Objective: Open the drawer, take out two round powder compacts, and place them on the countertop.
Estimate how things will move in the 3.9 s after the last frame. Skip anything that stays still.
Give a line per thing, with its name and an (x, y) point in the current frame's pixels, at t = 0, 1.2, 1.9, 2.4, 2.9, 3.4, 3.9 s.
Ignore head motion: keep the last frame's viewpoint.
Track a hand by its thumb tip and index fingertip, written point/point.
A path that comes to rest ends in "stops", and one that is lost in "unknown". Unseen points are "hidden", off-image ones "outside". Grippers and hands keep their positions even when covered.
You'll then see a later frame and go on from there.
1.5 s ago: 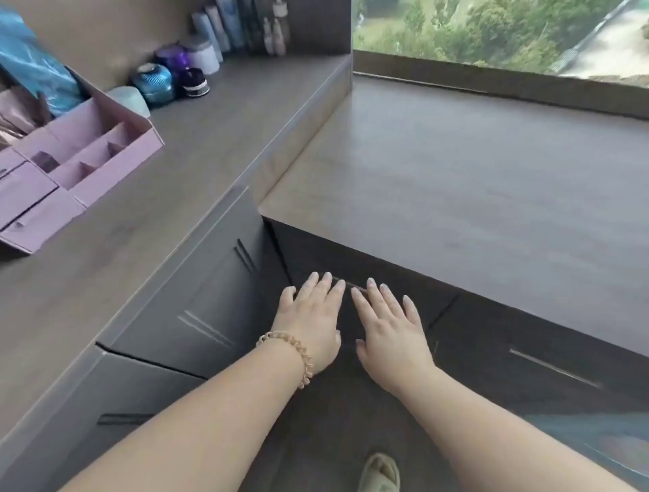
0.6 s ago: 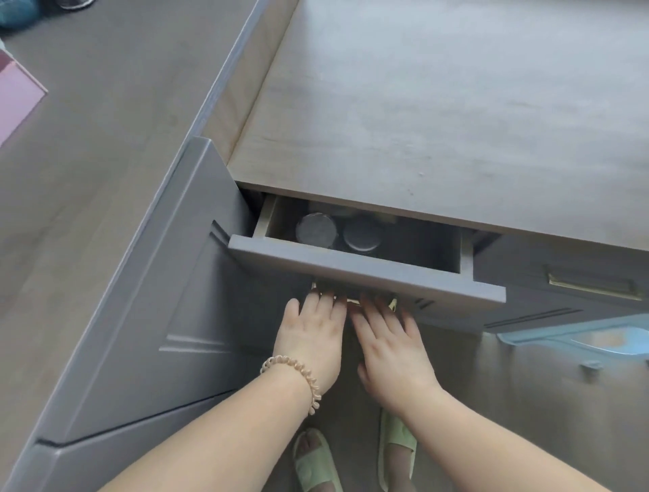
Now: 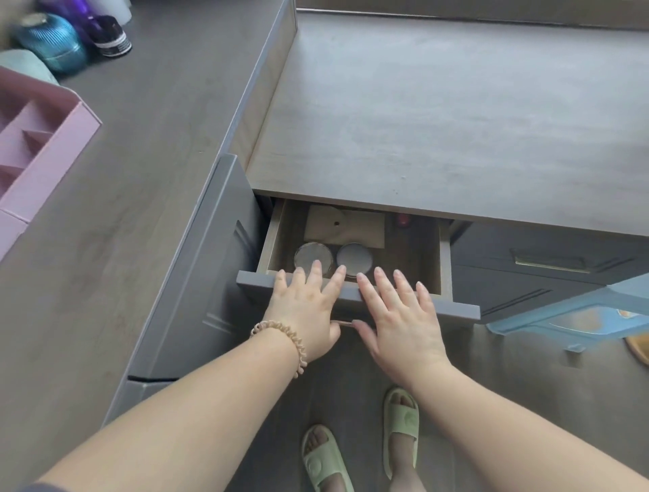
grey wooden drawer: (360, 262) (353, 297) stops
round compact with textured lid: (313, 258) hidden (464, 207) outside outside outside outside
smooth silver round compact: (355, 259) (344, 305) (524, 209) outside outside stops
left hand: (343, 312)/(345, 259) (309, 298)/(306, 275) (484, 238)/(463, 170) outside outside outside (616, 163)/(598, 129)
right hand: (356, 318)/(366, 279) (353, 319)/(336, 280) (513, 241)/(528, 175) outside outside outside (637, 178)/(631, 129)

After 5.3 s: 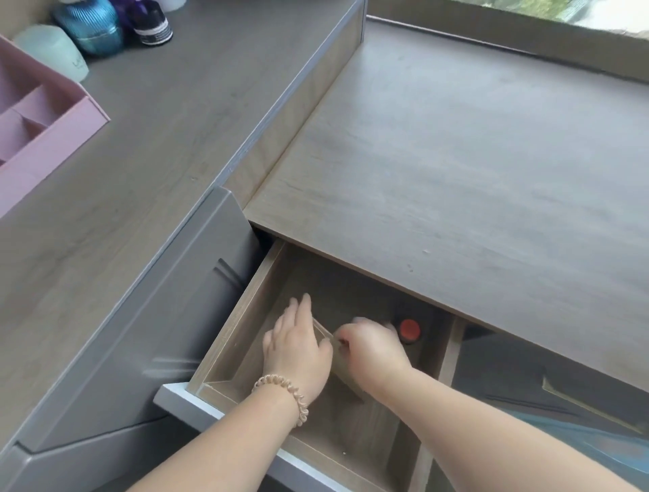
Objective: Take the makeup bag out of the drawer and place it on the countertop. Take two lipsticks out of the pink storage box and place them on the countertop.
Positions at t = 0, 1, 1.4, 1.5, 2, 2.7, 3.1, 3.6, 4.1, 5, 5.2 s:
beige makeup pouch: (339, 357) outside outside outside outside outside stops
left hand: (322, 330)/(305, 285) outside outside outside outside outside unknown
right hand: (347, 342)/(335, 340) outside outside outside outside outside unknown

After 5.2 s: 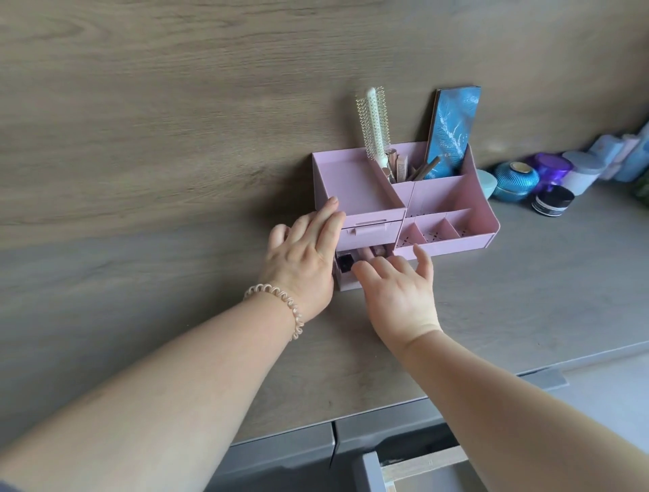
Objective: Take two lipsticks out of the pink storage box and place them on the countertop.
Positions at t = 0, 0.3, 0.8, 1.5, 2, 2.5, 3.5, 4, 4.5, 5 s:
small pink organizer drawer: (361, 268) (369, 277) (378, 298) stops
black lipstick with red bullet: (346, 264) (346, 264) (346, 264) (364, 285) (379, 269) outside hidden hidden hidden hidden
pink liquid lipstick with white cap: (366, 254) (366, 254) (366, 254) (390, 256) (406, 258) outside hidden hidden hidden hidden
left hand: (319, 264)/(334, 217) (315, 265)/(335, 217) (350, 281)/(334, 218) (367, 301)/(352, 270) (377, 288)/(389, 250) outside unknown
right hand: (383, 281)/(369, 278) (397, 304)/(376, 295) (404, 267)/(408, 265) (375, 271)/(391, 280) (404, 259)/(409, 277) outside unknown

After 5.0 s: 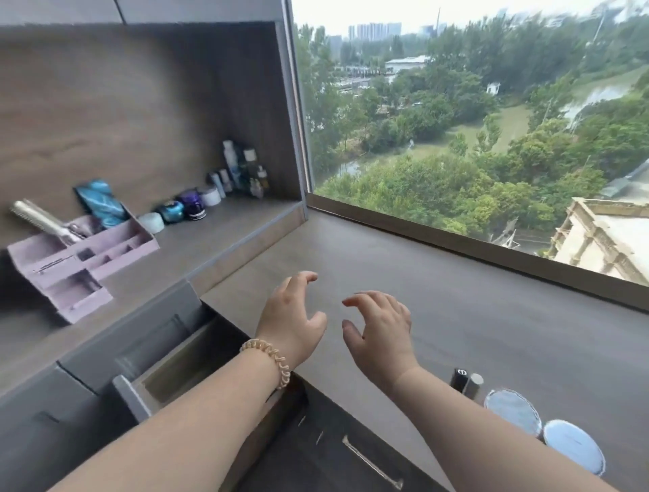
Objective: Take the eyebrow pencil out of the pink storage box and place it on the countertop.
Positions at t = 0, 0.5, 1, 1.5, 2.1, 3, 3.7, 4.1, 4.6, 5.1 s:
dark brown eyebrow pencils: (75, 224) (75, 224) (75, 224) (75, 224) (75, 224) (71, 220) (85, 223) (216, 256) (529, 481) outside
left hand: (321, 306)/(316, 270) (41, 283)/(24, 234) (5, 261)/outside (55, 234)/(41, 209) (72, 240)/(44, 213) (69, 237)/(33, 214) (77, 233)/(74, 236) (193, 262)/(193, 274) (472, 455)/(465, 475) (593, 488)/outside
right hand: (343, 315)/(341, 297) (88, 299)/(86, 255) (61, 243)/(53, 220) (89, 227)/(85, 215) (68, 220)/(82, 219) (78, 202)/(78, 202) (105, 204)/(104, 203) (223, 246)/(232, 243) outside outside

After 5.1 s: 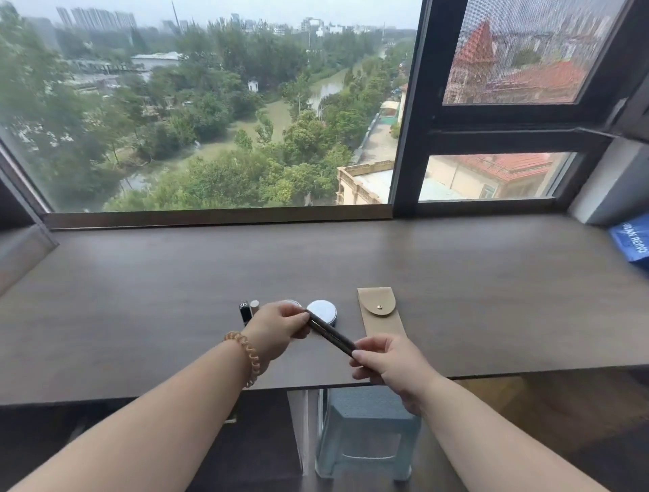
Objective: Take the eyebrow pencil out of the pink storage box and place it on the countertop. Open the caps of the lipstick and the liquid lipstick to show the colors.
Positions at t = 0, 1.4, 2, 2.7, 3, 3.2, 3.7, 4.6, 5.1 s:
black lipstick with red bullet: (246, 314) (246, 314) (246, 314) (248, 312) (231, 267) (242, 246) (270, 244) (282, 227) (264, 239)
dark brown eyebrow pencils: (331, 334) (352, 304) (345, 307) stops
left hand: (305, 315)/(310, 321) (353, 314)/(346, 321) (290, 289)/(285, 288) (247, 312)/(246, 301) (234, 261)/(227, 261) (243, 241)/(239, 240) (266, 214)/(254, 234) (271, 227)/(267, 224) (269, 232)/(262, 230)
right hand: (353, 355)/(353, 349) (359, 313)/(358, 312) (304, 297)/(300, 292) (242, 305)/(244, 298) (225, 264)/(234, 259) (226, 250)/(240, 258) (258, 243)/(266, 249) (273, 233)/(271, 225) (259, 236)/(260, 235)

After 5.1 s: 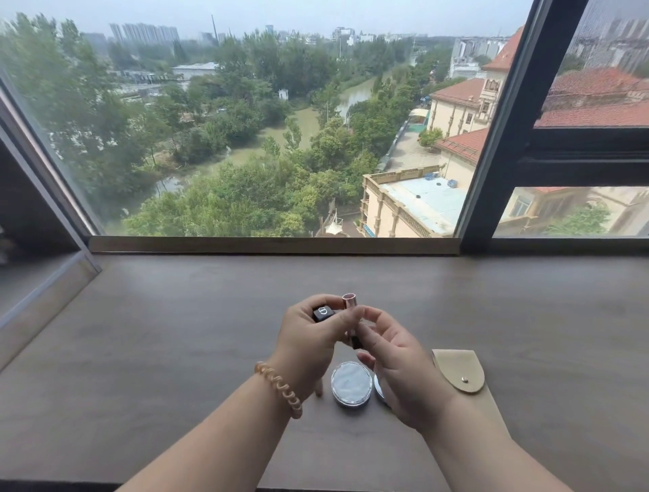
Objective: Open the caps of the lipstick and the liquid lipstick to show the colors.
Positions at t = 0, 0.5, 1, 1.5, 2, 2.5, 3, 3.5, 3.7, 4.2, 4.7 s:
black lipstick with red bullet: (352, 320) (333, 317) (330, 323) (299, 351) (302, 381) (302, 386) stops
black lipstick cap: (323, 314) (305, 315) (303, 325) (277, 354) (286, 390) (277, 393) (280, 392) (282, 393) (283, 393) stops
pink liquid lipstick with white cap: (318, 389) (318, 389) (318, 389) (318, 389) (318, 389) (319, 376) (337, 365) (326, 355) (330, 342) (351, 322) (347, 324)
left hand: (363, 314)/(353, 310) (339, 306)/(334, 306) (336, 313)/(332, 312) (305, 349)/(301, 345) (309, 381)/(305, 376) (296, 397)/(283, 374) (287, 393)/(283, 378) (308, 365)/(300, 333) (345, 349)/(338, 355) (361, 319)/(362, 356) (351, 324)/(340, 334)
right hand: (353, 324)/(345, 311) (336, 322)/(329, 319) (332, 334)/(324, 322) (339, 353)/(335, 350) (329, 381)/(327, 372) (320, 368)/(315, 361) (337, 362)/(335, 360) (331, 342)/(332, 342) (339, 323)/(341, 341) (356, 285)/(372, 334) (346, 300)/(351, 335)

